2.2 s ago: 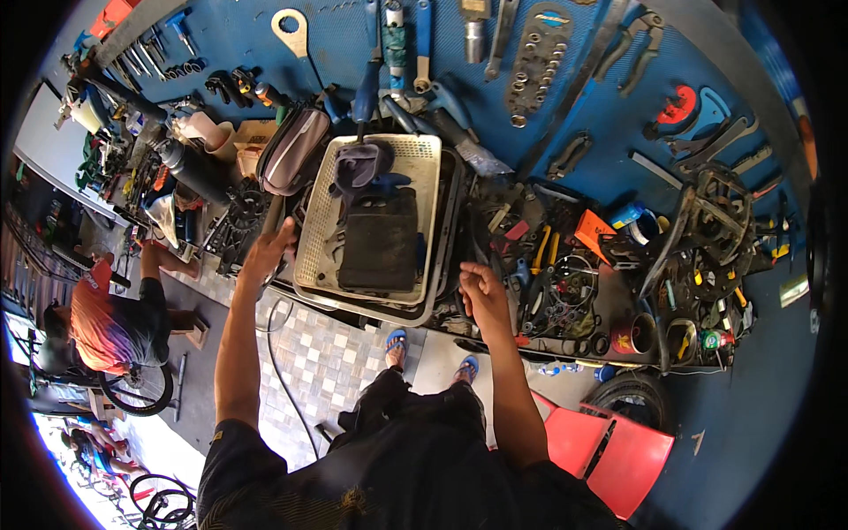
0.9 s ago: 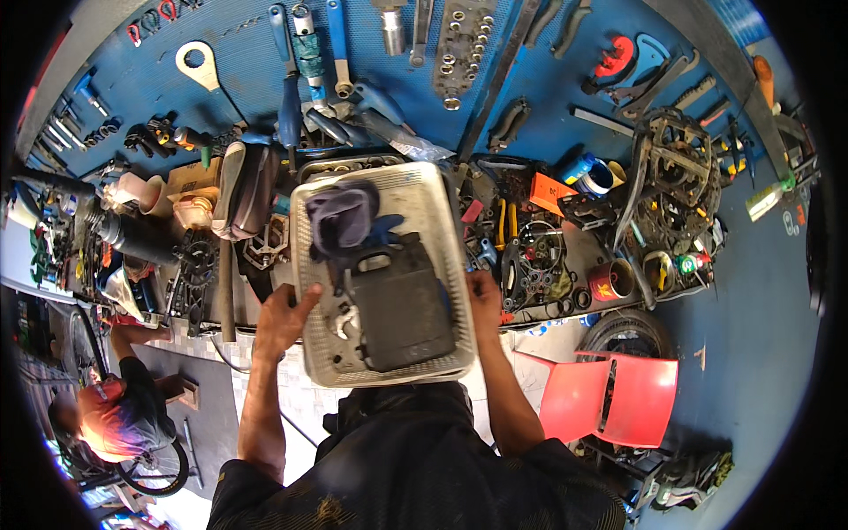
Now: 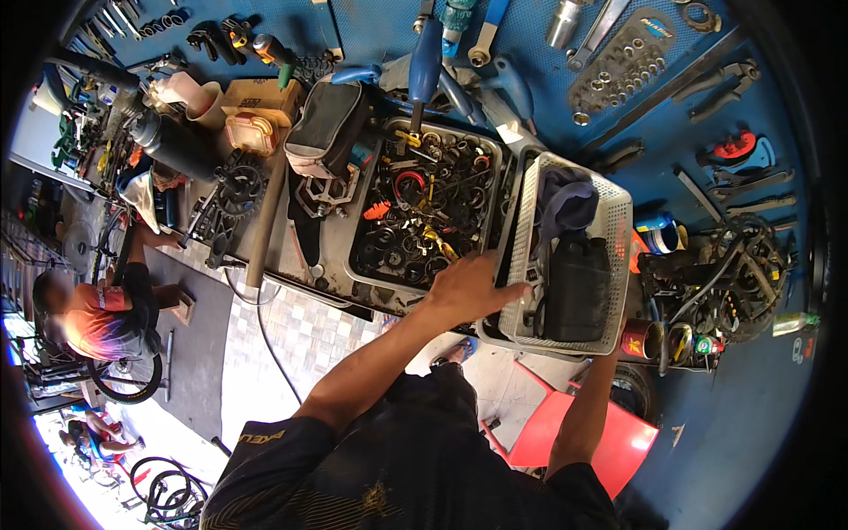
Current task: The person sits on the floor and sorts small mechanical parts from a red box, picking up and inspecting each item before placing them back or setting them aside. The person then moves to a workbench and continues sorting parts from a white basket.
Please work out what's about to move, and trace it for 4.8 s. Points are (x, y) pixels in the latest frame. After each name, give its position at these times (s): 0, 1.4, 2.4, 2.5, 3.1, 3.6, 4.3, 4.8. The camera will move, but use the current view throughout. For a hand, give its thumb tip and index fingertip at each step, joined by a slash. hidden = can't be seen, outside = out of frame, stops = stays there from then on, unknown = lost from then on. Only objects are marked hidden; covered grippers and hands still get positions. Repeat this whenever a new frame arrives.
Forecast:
left hand: (525, 291)/(490, 262) (412, 330)/(408, 322) (353, 288)/(350, 298) (353, 288)/(349, 298) (358, 294)/(349, 303) (358, 308)/(351, 312) (348, 299)/(343, 310) (350, 301)/(345, 313)
right hand: (620, 292)/(615, 288) (393, 345)/(417, 274) (391, 240)/(407, 211) (396, 249)/(410, 219) (403, 264)/(418, 249) (386, 205)/(406, 189) (430, 219)/(446, 205) (409, 208)/(420, 184)

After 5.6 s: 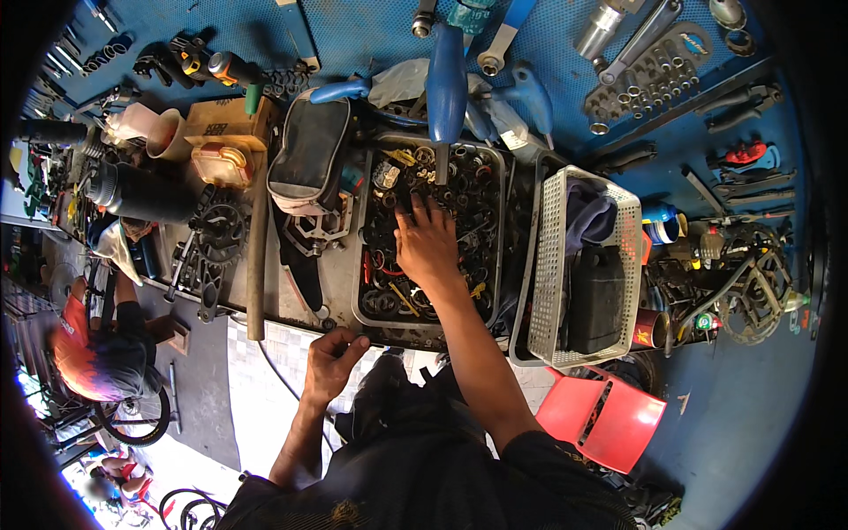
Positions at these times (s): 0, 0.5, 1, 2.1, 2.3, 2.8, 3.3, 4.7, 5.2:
small metal part: hidden hidden hidden (435, 182) (434, 181) (464, 196) (425, 214) hidden hidden
left hand: (364, 339)/(360, 348) (354, 336)/(350, 344) (349, 334)/(345, 343) (344, 340)/(344, 349) (347, 339)/(345, 348) (350, 341)/(349, 350) stops
right hand: (400, 230)/(402, 208) (418, 181)/(426, 162) (447, 182)/(454, 181) (438, 187)/(437, 171) (438, 184)/(439, 171) (460, 197)/(455, 181) (422, 221)/(418, 211) (404, 183)/(427, 163) (378, 232)/(390, 216)

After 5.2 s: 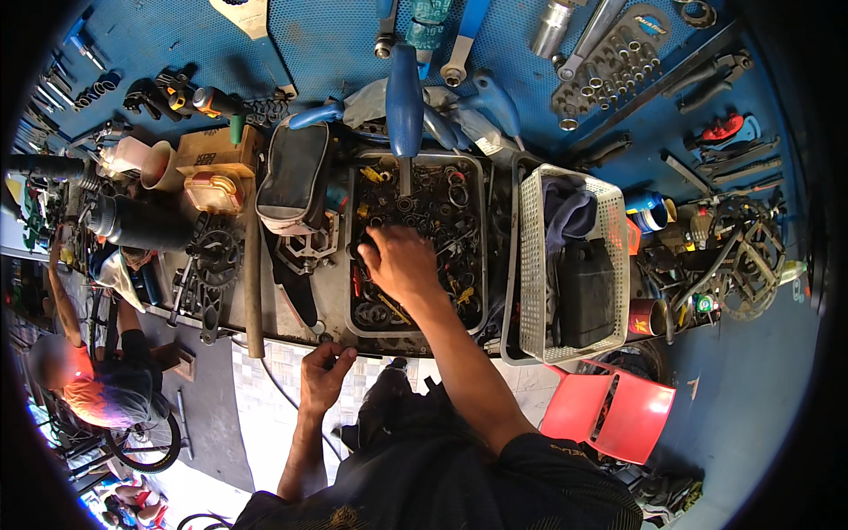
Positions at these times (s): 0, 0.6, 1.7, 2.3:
right hand: (365, 246)/(376, 231) (384, 222)/(411, 192) (370, 199)/(404, 173) (405, 304)/(448, 269)

